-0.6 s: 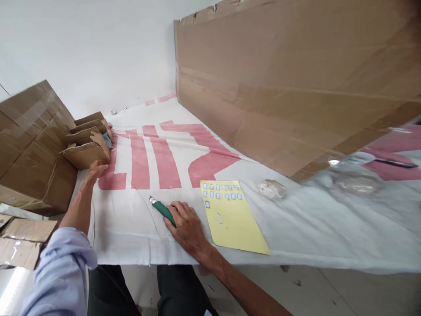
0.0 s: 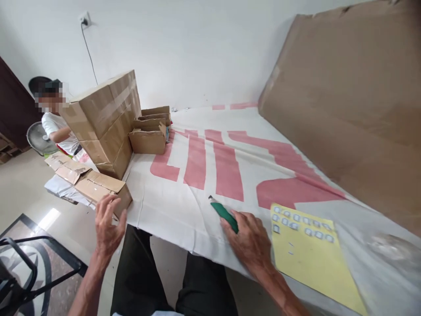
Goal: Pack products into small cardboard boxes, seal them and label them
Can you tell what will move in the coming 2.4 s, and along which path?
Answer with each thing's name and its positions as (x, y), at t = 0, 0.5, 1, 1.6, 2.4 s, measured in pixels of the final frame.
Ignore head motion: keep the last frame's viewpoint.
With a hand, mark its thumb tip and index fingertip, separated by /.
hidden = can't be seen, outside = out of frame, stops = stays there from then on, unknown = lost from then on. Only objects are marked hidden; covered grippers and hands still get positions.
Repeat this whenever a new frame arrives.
taped small cardboard box: (105, 191) (105, 191) (140, 204) (179, 212) (156, 221)
left hand: (124, 208)/(124, 200) (90, 202)/(82, 196) (119, 219)/(113, 198) (155, 237)/(148, 197) (169, 238)/(157, 194)
right hand: (226, 218)/(228, 212) (121, 223)/(135, 186) (163, 218)/(166, 182) (218, 224)/(201, 194) (156, 203)/(151, 205)

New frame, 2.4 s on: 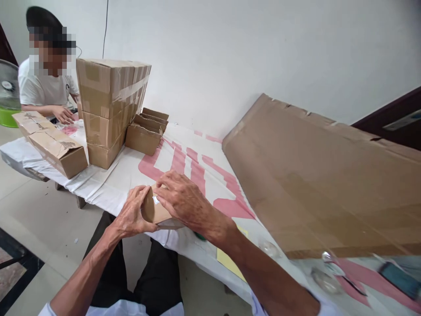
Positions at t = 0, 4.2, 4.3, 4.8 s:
taped small cardboard box: (158, 211) (155, 192) (157, 194) (159, 198)
green utility knife: (198, 218) (198, 218) (198, 218) (195, 209)
left hand: (156, 228)/(155, 187) (134, 207)/(131, 177) (135, 206)/(129, 172) (134, 209)/(127, 182)
right hand: (159, 194)/(152, 196) (230, 227)/(227, 228) (230, 227)/(226, 230) (190, 215)/(194, 212)

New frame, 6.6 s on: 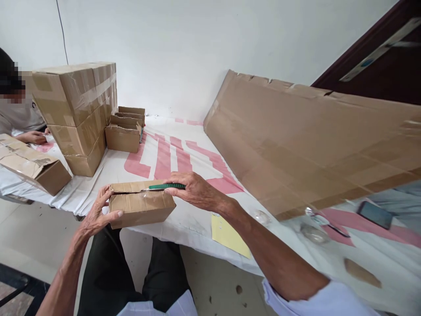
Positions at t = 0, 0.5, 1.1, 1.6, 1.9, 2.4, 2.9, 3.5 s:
green utility knife: (164, 187) (151, 185) (164, 183) (190, 188) (187, 203) stops
right hand: (166, 188)/(159, 189) (153, 186)/(147, 188) (163, 182)/(165, 184) (195, 192)/(190, 188) (177, 191)/(171, 190) (145, 193)/(139, 195) (143, 191)/(140, 197) (145, 191)/(143, 195)

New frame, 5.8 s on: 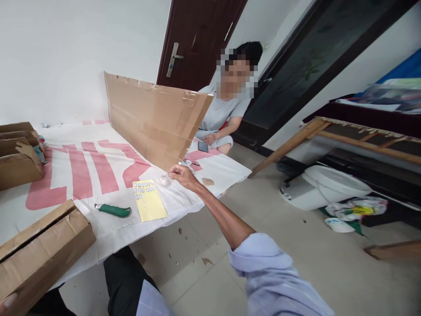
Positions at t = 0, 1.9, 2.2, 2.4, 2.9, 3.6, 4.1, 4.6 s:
taped small cardboard box: hidden (45, 261) (44, 262) (33, 263) (43, 262) (43, 263) (46, 265) (43, 269)

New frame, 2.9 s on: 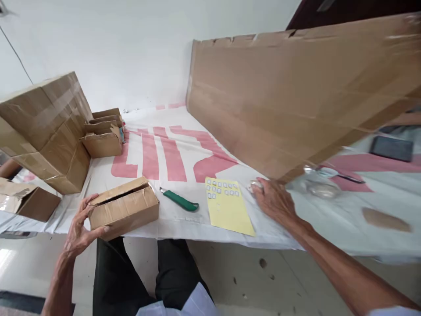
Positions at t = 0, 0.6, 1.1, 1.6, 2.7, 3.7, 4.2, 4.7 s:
taped small cardboard box: (124, 209) (124, 209) (126, 212) (124, 213) (123, 216) (128, 219) (127, 219) (131, 220)
green can: hidden hidden hidden hidden (125, 211) (126, 213) (127, 214) (113, 200)
left hand: (109, 222)/(105, 207) (109, 224)/(105, 208) (111, 228)/(107, 208) (110, 230)/(103, 201) (99, 236)/(96, 200) (99, 253)/(95, 202) (113, 241)/(92, 200) (113, 236)/(97, 195)

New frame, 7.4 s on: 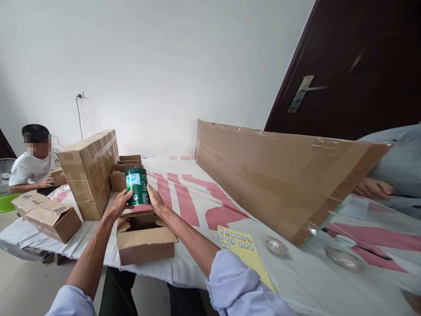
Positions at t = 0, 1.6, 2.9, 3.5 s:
taped small cardboard box: (146, 239) (146, 239) (149, 239) (152, 215)
green can: (137, 187) (139, 173) (130, 186) (134, 183)
left hand: (134, 189)/(136, 191) (147, 192)/(137, 172) (132, 185)/(130, 184) (139, 228)/(148, 208)
right hand: (147, 182)/(137, 184) (152, 175)/(145, 160) (173, 223)/(170, 224) (167, 206)/(163, 208)

